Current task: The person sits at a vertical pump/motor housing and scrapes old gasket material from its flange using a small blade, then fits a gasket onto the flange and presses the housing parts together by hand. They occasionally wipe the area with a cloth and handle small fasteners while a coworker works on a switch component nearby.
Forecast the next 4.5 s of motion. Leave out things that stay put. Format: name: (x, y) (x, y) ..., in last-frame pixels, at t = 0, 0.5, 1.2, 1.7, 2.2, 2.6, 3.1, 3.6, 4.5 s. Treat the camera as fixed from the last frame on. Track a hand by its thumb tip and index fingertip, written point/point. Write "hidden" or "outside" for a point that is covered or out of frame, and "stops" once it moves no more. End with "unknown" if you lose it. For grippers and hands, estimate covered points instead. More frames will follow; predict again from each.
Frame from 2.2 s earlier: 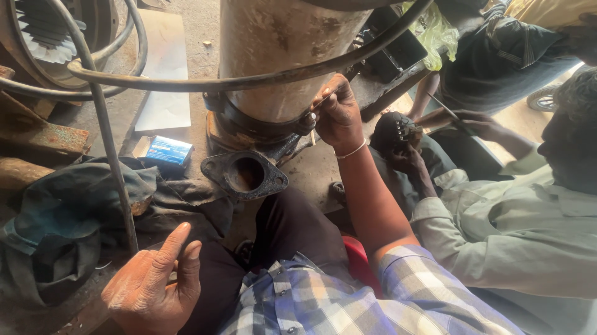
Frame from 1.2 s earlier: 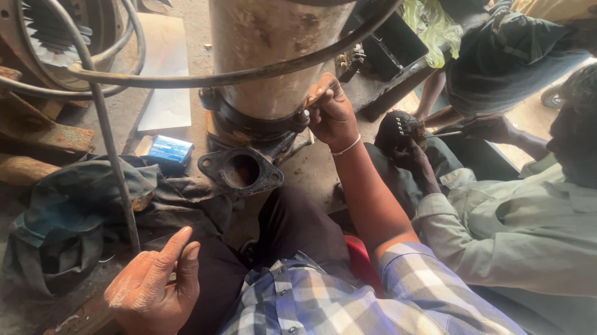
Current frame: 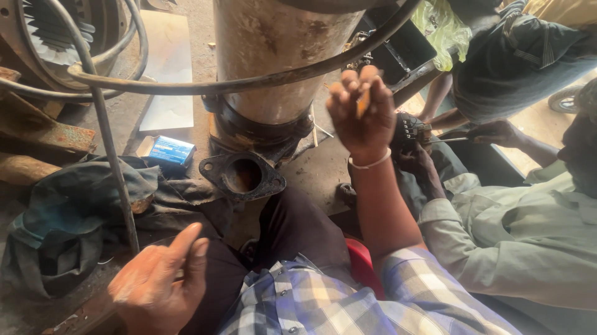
small rusty scraper blade: (363, 100) (356, 102) (345, 103) hidden hidden hidden hidden (347, 109) (341, 101)
left hand: (203, 235)/(196, 221) (235, 233)/(231, 214) (202, 236)/(197, 219) (245, 223)/(245, 205) (252, 203)/(249, 191) (271, 191)/(268, 179) (258, 201)/(254, 189) (193, 231)/(190, 223) (99, 259)/(86, 256)
right hand: (378, 86)/(367, 88) (342, 96)/(345, 93) (318, 105)/(347, 97) (321, 142)/(330, 105) (309, 153)/(310, 111) (299, 148)/(304, 109) (297, 146)/(305, 109) (388, 90)/(365, 76) (353, 97)/(353, 79)

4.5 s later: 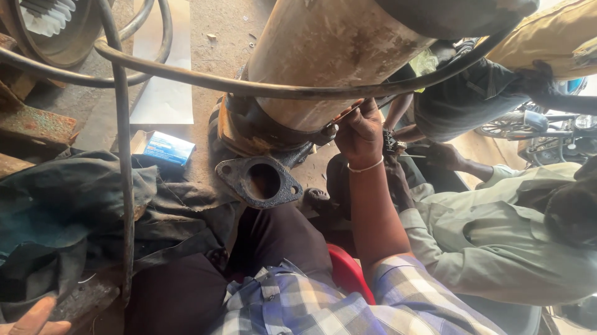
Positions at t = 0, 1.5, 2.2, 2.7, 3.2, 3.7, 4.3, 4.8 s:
small rusty scraper blade: (343, 114) (348, 107) (331, 101) (322, 82) (328, 82) (334, 82) (336, 99) (336, 99)
cylindrical pump housing with flange: (312, 79) (312, 79) (312, 79) (312, 79) (299, 82) (283, 93) stops
left hand: (50, 274)/(32, 271) (53, 278)/(12, 276) (158, 282)/(168, 244) (203, 104)/(203, 96) (182, 102)/(183, 88) (212, 177)/(198, 159) (313, 282)/(298, 232) (205, 315)/(199, 284)
right hand: (355, 111)/(356, 94) (353, 99)/(355, 89) (347, 101)/(358, 100) (337, 76)/(346, 79) (394, 67)/(315, 28) (404, 76)/(379, 54) (323, 279)/(325, 266) (239, 273)/(227, 240)

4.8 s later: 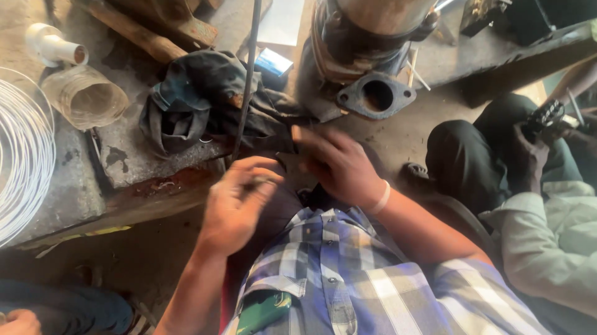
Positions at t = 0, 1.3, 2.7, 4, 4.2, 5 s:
dark grey cloth: (210, 98) (378, 142) (342, 31) (344, 143) (263, 117) (212, 100)
left hand: (271, 184)/(272, 162) (214, 106)/(204, 96) (189, 127)/(182, 122) (322, 184)/(322, 178) (230, 143)/(234, 128) (288, 148)/(290, 129)
right hand: (304, 171)/(298, 135) (568, 129)/(526, 113) (345, 50)/(340, 38) (327, 188)/(324, 179) (295, 151)/(293, 139) (296, 157)/(287, 139)

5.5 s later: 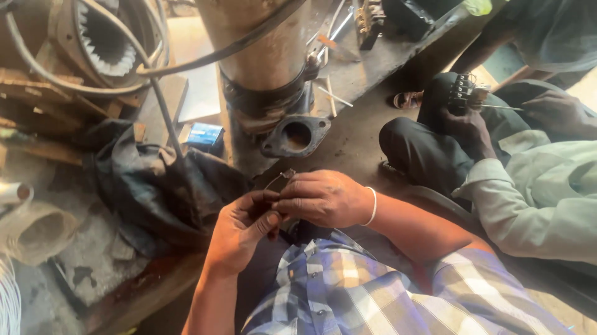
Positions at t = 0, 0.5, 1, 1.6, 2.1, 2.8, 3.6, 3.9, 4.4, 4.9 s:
small metal nut: (279, 135) (322, 67) (309, 57) stops
left hand: (276, 215)/(280, 200) (245, 212)/(248, 197) (244, 217)/(247, 202) (241, 219)/(244, 205) (243, 219)/(246, 206) (250, 220)/(253, 207) (260, 215)/(263, 203) (260, 217)/(261, 205) (252, 219)/(254, 207) (252, 218)/(254, 206)
right hand: (287, 218)/(276, 204) (331, 74)/(329, 62) (312, 69)/(312, 58) (307, 67)/(309, 57) (311, 99)/(306, 61) (277, 136)/(287, 89) (280, 133)/(299, 80) (267, 141)/(277, 88) (283, 133)/(297, 84) (263, 128)/(282, 85)

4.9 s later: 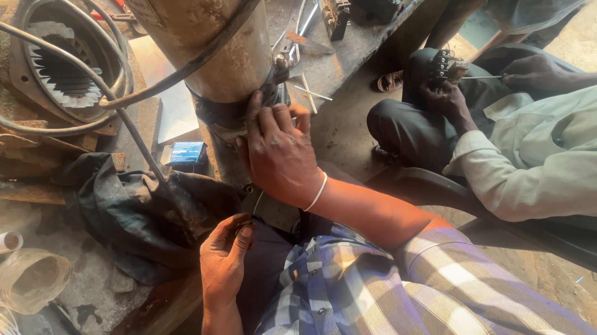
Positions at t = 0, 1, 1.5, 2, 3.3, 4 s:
left hand: (249, 229)/(249, 216) (247, 229)/(246, 216) (252, 223)/(251, 214) (254, 216)/(253, 208) (257, 222)/(258, 216) (243, 244)/(238, 237)
right hand: (244, 138)/(255, 92) (239, 155)/(250, 97) (274, 106)/(283, 61) (277, 108)/(290, 56) (229, 206)/(206, 151) (88, 272)/(89, 251)

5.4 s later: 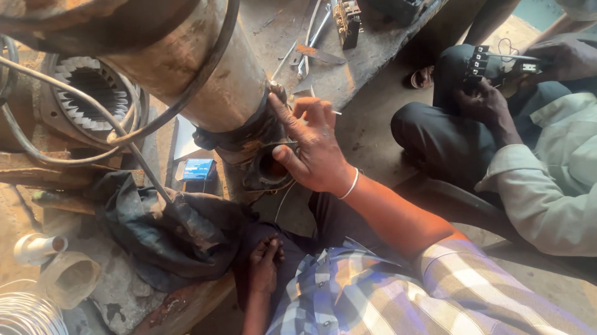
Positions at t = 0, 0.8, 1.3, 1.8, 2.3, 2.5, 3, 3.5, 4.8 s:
small rusty scraper blade: (320, 55) (320, 55) (320, 55) (317, 73) (315, 90) (314, 97) (301, 88) (306, 52) (279, 49)
right hand: (272, 150)/(275, 96) (265, 144)/(275, 85) (331, 73)/(332, 48) (305, 51)/(297, 36) (326, 66)/(308, 41) (319, 101)/(321, 81) (308, 110)/(313, 84) (333, 45)/(331, 42) (291, 42)/(273, 19)

